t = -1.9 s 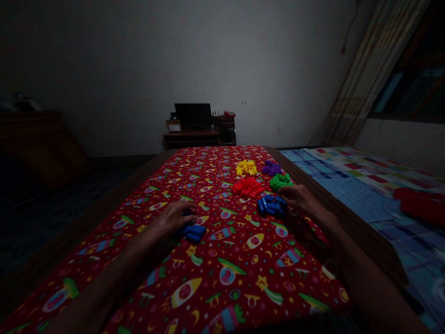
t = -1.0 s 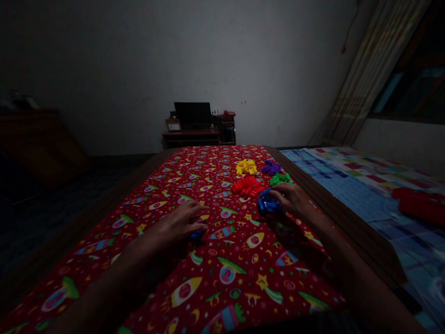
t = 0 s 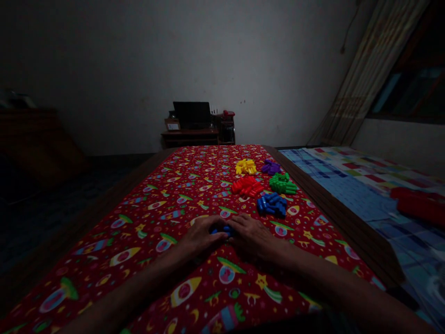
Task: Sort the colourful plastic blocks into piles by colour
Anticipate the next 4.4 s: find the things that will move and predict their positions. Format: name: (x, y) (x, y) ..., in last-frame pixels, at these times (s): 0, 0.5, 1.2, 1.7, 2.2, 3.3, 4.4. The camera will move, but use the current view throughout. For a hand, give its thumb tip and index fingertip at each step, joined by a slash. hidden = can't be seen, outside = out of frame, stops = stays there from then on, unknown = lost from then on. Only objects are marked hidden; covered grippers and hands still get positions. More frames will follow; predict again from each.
blue plastic block: (227, 230) (266, 199) hidden hidden hidden hidden hidden
blue plastic block: (216, 232) (202, 227) (226, 226) (266, 200) hidden hidden hidden
left hand: (225, 234)/(226, 228) (212, 224)/(214, 222) (226, 229)/(226, 220) (215, 214)/(215, 208) (189, 201)/(192, 196) (155, 201)/(160, 200) (154, 202)/(161, 200)
right hand: (229, 241)/(223, 225) (269, 215)/(261, 215) (239, 240)/(229, 222) (268, 200)/(262, 194) (289, 183)/(288, 186) (298, 190)/(300, 196) (299, 190)/(301, 196)

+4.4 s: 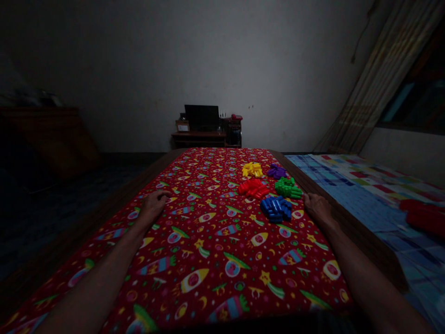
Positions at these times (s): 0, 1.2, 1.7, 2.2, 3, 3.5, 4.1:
pile of green blocks: (289, 188) (289, 188) (284, 187) (246, 180) (234, 181) stops
pile of red blocks: (253, 189) (253, 189) (253, 189) (237, 191) (206, 190) (190, 191) (190, 191)
pile of blue blocks: (276, 209) (276, 209) (276, 209) (276, 209) (221, 197) (209, 193) (212, 189)
pile of purple blocks: (276, 172) (276, 172) (276, 172) (276, 172) (276, 172) (263, 168) (250, 165)
left hand: (166, 197)/(172, 197) (167, 197)/(172, 197) (166, 197)/(171, 197) (167, 198)/(172, 198) (222, 221)/(231, 204) (211, 213)/(217, 199) (209, 214)/(215, 198)
right hand: (304, 195)/(305, 201) (304, 195)/(304, 200) (295, 176)/(290, 177) (246, 171)/(242, 179) (218, 208)/(220, 188) unknown

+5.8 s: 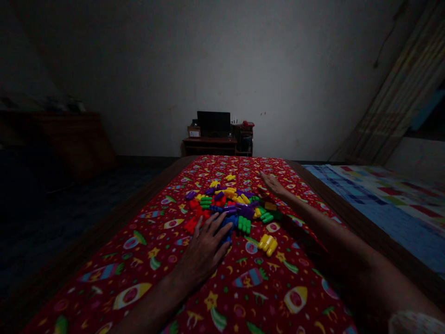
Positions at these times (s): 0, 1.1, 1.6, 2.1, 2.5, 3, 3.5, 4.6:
heap of mixed-colour blocks: (224, 208) (210, 204) (203, 208) (206, 209) (202, 209) (208, 208) (210, 211) (210, 205)
left hand: (225, 241)/(233, 225) (209, 230)/(210, 213) (199, 221)/(197, 202) (179, 213)/(180, 201) (192, 214)/(184, 198) (200, 228)/(199, 210) (220, 185)/(216, 177) (217, 230)/(222, 214)
right hand: (258, 171)/(256, 183) (231, 170)/(231, 178) (214, 178)/(206, 188) (249, 253)/(245, 214) (219, 212)/(215, 192) (284, 206)/(282, 208) stops

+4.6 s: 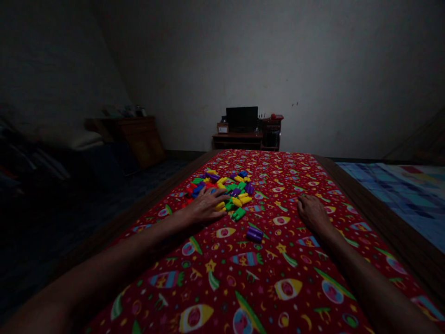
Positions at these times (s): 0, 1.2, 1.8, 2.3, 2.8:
heap of mixed-colour blocks: (222, 192) (215, 190) (217, 192) (218, 194) (211, 190)
left hand: (225, 214)/(231, 201) (259, 203)/(263, 197) unknown
right hand: (298, 201)/(297, 202) (293, 204)/(290, 195) (277, 206)/(273, 198) stops

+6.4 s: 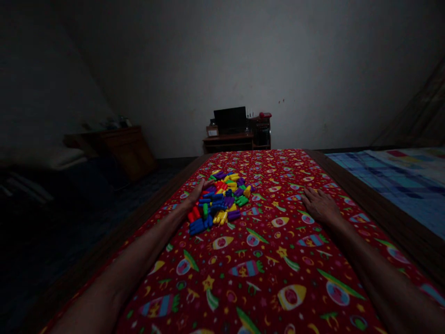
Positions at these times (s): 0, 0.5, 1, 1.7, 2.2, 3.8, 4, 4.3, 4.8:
heap of mixed-colour blocks: (220, 199) (242, 212) (245, 209) (252, 211) (256, 209) (259, 209) (258, 203) (255, 206) (251, 209)
left hand: (205, 176)/(216, 180) (240, 175)/(247, 172) (233, 164)/(235, 170) (244, 180)/(249, 176) (235, 255)/(233, 206) (298, 209)/(305, 200) (315, 232)/(323, 220) (283, 211)/(284, 205) (227, 187)/(230, 183)

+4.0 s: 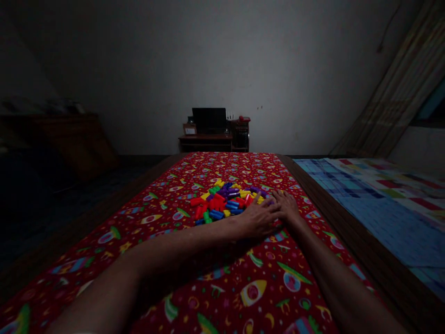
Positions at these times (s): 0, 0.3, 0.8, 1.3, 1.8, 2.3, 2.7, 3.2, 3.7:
heap of mixed-colour blocks: (231, 205) (228, 208) (224, 212) stops
purple plastic block: hidden hidden (259, 191) (257, 187) (265, 184) (284, 180) (281, 179) (281, 179) hidden
purple plastic block: hidden hidden hidden (254, 199) (254, 199) (254, 199) (254, 199) (257, 177) (278, 180)
left hand: (279, 230)/(286, 220) (253, 212)/(255, 207) (199, 189)/(203, 186) (185, 189)/(191, 184) (190, 192)/(197, 189) (190, 194)/(197, 193) stops

